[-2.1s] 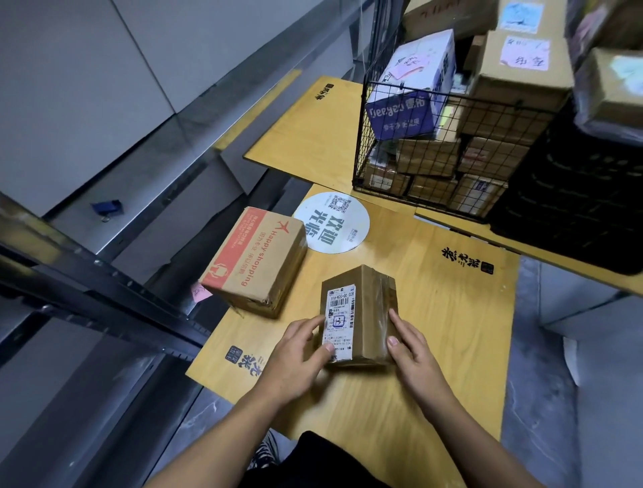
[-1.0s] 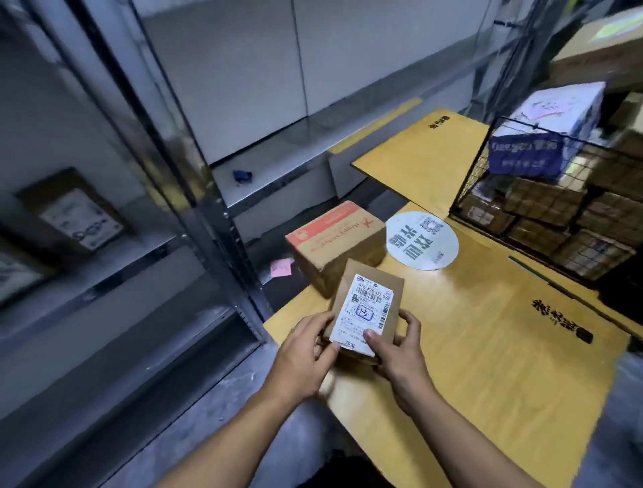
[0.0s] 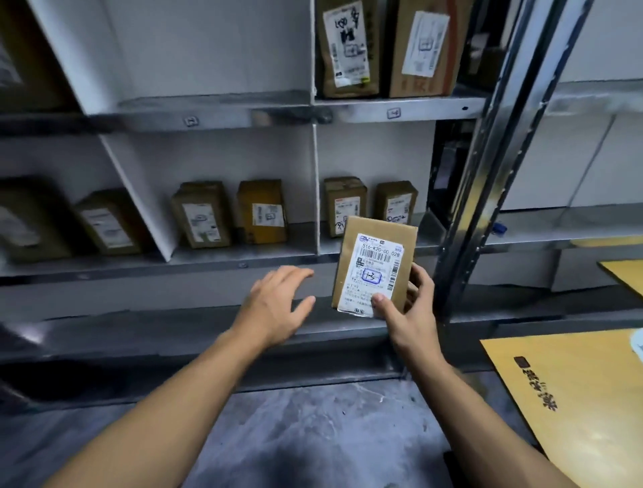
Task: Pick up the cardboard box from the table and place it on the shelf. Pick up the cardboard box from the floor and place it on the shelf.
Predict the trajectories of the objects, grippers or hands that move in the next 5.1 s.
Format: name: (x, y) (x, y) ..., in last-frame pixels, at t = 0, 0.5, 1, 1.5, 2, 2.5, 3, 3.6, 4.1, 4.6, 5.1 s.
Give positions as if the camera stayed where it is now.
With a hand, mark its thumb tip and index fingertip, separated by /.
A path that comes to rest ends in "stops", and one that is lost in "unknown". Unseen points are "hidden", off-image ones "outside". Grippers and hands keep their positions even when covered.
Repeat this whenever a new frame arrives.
small brown cardboard box with white label: (375, 268) (261, 96) (241, 32) (238, 56) stops
Happy Shopping cardboard box with red band: (603, 320) (603, 320) (603, 320) (603, 320) (603, 320) (603, 320) (603, 320) (603, 320) (439, 397) (426, 401) (415, 373)
left hand: (313, 295)/(309, 270) (208, 172)/(201, 146) (201, 102)/(195, 81) (207, 110)/(202, 89) (221, 158)/(226, 141) (335, 295)/(346, 286) (402, 357)/(410, 349) (419, 393)/(423, 387) (421, 398)/(425, 391) (415, 395)/(417, 387) (395, 368)/(399, 356)
right hand: (375, 295)/(408, 263) (268, 132)/(302, 91) (250, 63)/(271, 25) (251, 80)/(267, 45) (273, 130)/(284, 117) (377, 335)/(392, 332) (427, 369)/(440, 373) (438, 409)/(448, 410) (444, 412)/(453, 414) (442, 413)/(452, 422) (412, 412)/(437, 410)

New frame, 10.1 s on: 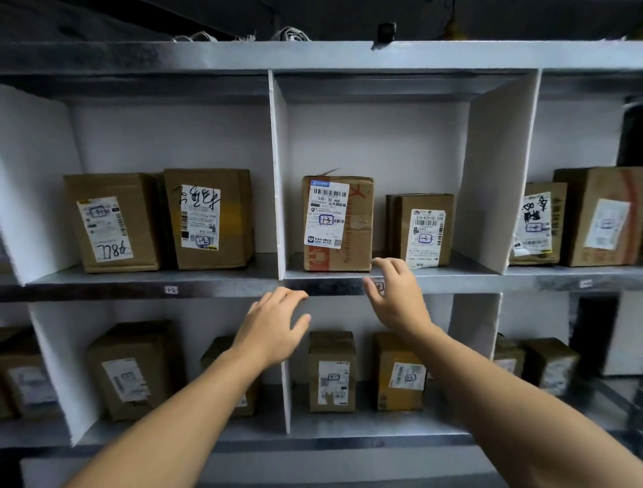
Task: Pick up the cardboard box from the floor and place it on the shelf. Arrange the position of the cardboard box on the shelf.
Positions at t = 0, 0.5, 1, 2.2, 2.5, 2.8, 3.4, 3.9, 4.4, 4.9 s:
left hand: (309, 311)/(307, 290) (245, 381)/(241, 348) outside outside outside outside outside outside outside outside
right hand: (364, 277)/(371, 258) (317, 365)/(322, 345) (7, 421)/(42, 384) outside outside outside outside outside outside outside

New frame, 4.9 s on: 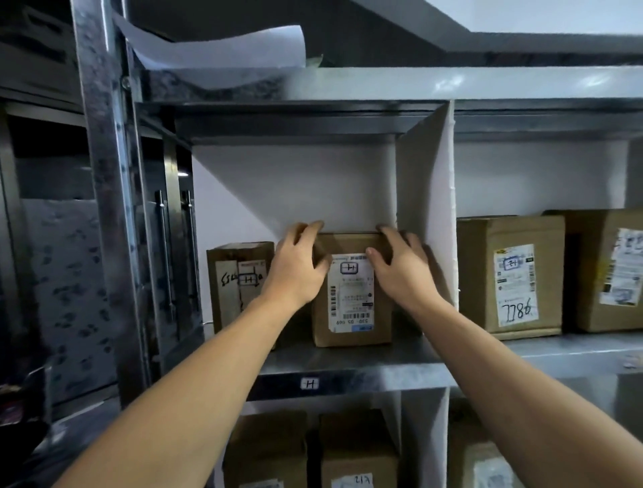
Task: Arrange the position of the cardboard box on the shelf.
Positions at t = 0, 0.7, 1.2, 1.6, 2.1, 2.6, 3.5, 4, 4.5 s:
cardboard box marked 7786: (510, 276) (510, 276) (510, 276) (510, 276) (514, 277) (501, 279) (480, 276) stops
cardboard box with yellow tape and scribbled label: (605, 270) (605, 270) (605, 270) (605, 270) (605, 270) (605, 270) (605, 270) (608, 271) (631, 270)
left hand: (331, 253)/(322, 217) (338, 258)/(329, 221) (376, 303)/(367, 267) (524, 305)/(510, 268) (531, 250)/(514, 217) (513, 246)/(497, 214) (619, 219)/(607, 190) (620, 232)/(608, 203) (639, 231)/(623, 201)
right hand: (372, 246)/(380, 223) (378, 250)/(389, 223) (439, 315)/(438, 296) (581, 312)/(575, 280) (580, 248)/(575, 222) (545, 241)/(548, 213) outside outside outside

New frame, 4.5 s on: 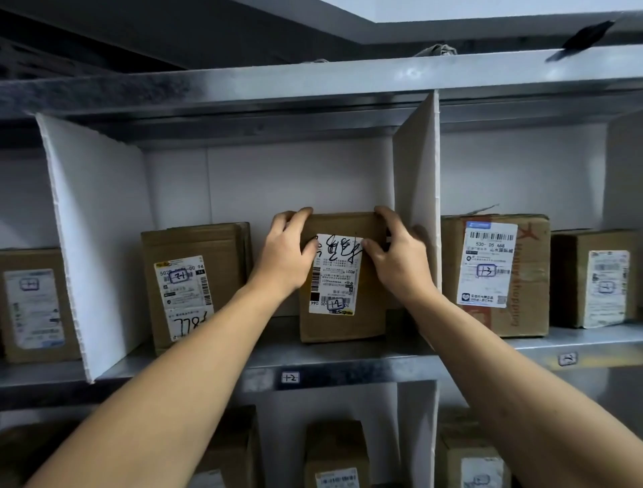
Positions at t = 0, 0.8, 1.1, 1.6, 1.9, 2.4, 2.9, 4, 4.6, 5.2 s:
small brown cardboard box with white label: (597, 279) (597, 279) (597, 279) (597, 279) (597, 279) (597, 279) (597, 279) (582, 276) (606, 274) (593, 269)
Happy Shopping cardboard box with red band: (495, 275) (495, 275) (495, 275) (495, 275) (495, 275) (469, 272) (441, 273) stops
left hand: (316, 237)/(309, 206) (340, 297)/(334, 254) (432, 336)/(421, 294) (536, 260)/(521, 226) (516, 240)/(501, 203) (483, 248)/(465, 211) (524, 233)/(509, 203) (590, 259)/(574, 230) (625, 274)/(606, 242) outside
right hand: (366, 237)/(378, 205) (432, 303)/(436, 272) (518, 343)/(518, 316) (578, 256)/(574, 235) (543, 239)/(541, 203) (518, 240)/(514, 212) (600, 210)/(589, 193) (628, 247)/(621, 226) outside outside

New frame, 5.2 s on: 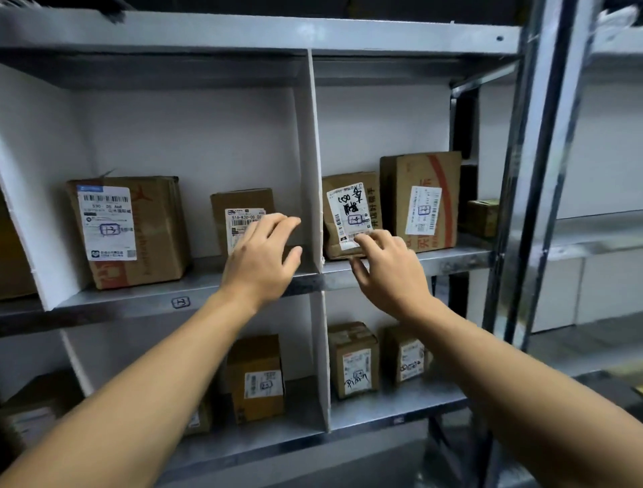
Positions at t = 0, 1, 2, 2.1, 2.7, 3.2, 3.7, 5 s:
large cardboard box with curved red stripe: (422, 201) (422, 205) (439, 202) (439, 201) (439, 201) hidden hidden hidden
left hand: (298, 247)/(296, 219) (409, 168)/(403, 137) (415, 165)/(410, 143) (406, 167)/(401, 146) (347, 226)/(340, 202) (92, 478)/(78, 443) outside outside
right hand: (352, 258)/(358, 241) (446, 168)/(458, 142) (449, 171)/(457, 144) (441, 175)/(447, 152) (369, 238)/(370, 219) (159, 434)/(168, 407) outside outside

